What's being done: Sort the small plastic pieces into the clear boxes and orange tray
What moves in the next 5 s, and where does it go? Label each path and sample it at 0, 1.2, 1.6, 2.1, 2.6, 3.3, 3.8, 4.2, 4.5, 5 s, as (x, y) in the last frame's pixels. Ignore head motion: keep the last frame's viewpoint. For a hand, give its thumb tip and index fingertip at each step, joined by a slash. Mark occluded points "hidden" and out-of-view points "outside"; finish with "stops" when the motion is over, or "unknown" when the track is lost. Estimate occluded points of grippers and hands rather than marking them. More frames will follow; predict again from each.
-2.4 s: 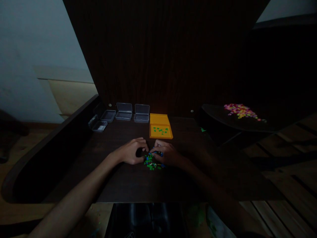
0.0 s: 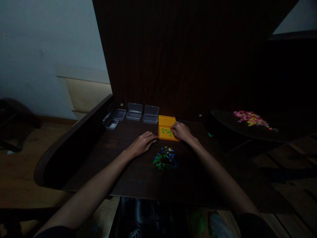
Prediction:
small green plastic piece: (157, 139) (156, 135) (168, 131) (167, 133) hidden hidden hidden hidden hidden hidden
small green plastic piece: hidden hidden hidden hidden hidden hidden (156, 153) (157, 143) (159, 137) (162, 133)
small green plastic piece: hidden hidden hidden hidden hidden hidden hidden (159, 157) (160, 155) (167, 132)
left hand: (156, 142)/(160, 139) (156, 136)/(155, 132) (160, 147)/(160, 146) (157, 154)/(157, 155) (155, 154)/(157, 155) (154, 155)/(157, 156) (155, 153)/(156, 154) (157, 143)/(157, 144) (159, 136)/(160, 137) (161, 133)/(162, 134)
right hand: (173, 130)/(171, 130) (157, 137)/(154, 135) (169, 132)/(167, 132) (168, 134)/(166, 134) (163, 151)/(159, 152) (163, 160)/(160, 158) (162, 159)/(158, 159) (161, 158)/(159, 159) (163, 155)/(162, 156) (169, 133)/(167, 133)

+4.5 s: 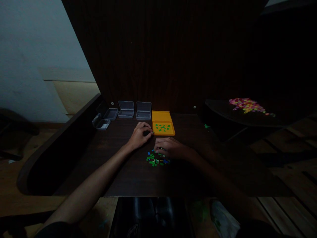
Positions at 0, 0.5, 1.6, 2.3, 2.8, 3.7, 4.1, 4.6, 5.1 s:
small green plastic piece: (154, 151) (161, 127) (157, 128) (157, 130) (158, 129) hidden hidden hidden hidden
left hand: (152, 133)/(153, 133) (154, 129)/(155, 130) (141, 133)/(147, 129) (144, 135)/(151, 129) (145, 136)/(151, 129) (148, 156)/(149, 155) (147, 160)/(148, 158) (146, 157)/(148, 157) (145, 158)/(147, 157)
right hand: (157, 151)/(156, 153) (162, 128)/(161, 128) (158, 126)/(155, 127) (159, 130)/(156, 131) (158, 127)/(156, 128) (155, 157)/(151, 156) stops

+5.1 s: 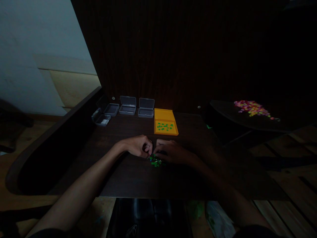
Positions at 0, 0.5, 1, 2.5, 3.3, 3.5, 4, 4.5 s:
small green plastic piece: hidden (151, 156) (151, 156) (156, 132) (164, 128) (165, 128) (166, 128) (163, 128)
small green plastic piece: hidden (157, 150) (157, 149) (169, 131) (172, 128) (172, 128) hidden hidden
left hand: (147, 157)/(149, 157) (149, 158)/(151, 156) (149, 158)/(151, 156) (155, 132)/(155, 132) (163, 129)/(163, 130) (163, 129)/(163, 129) (164, 129)/(164, 130) (161, 129)/(163, 127)
right hand: (157, 156)/(155, 156) (158, 153)/(158, 153) (159, 151)/(158, 151) (169, 131)/(168, 133) (176, 129)/(171, 129) (175, 129)/(171, 130) (174, 129)/(169, 128) (172, 130)/(167, 129)

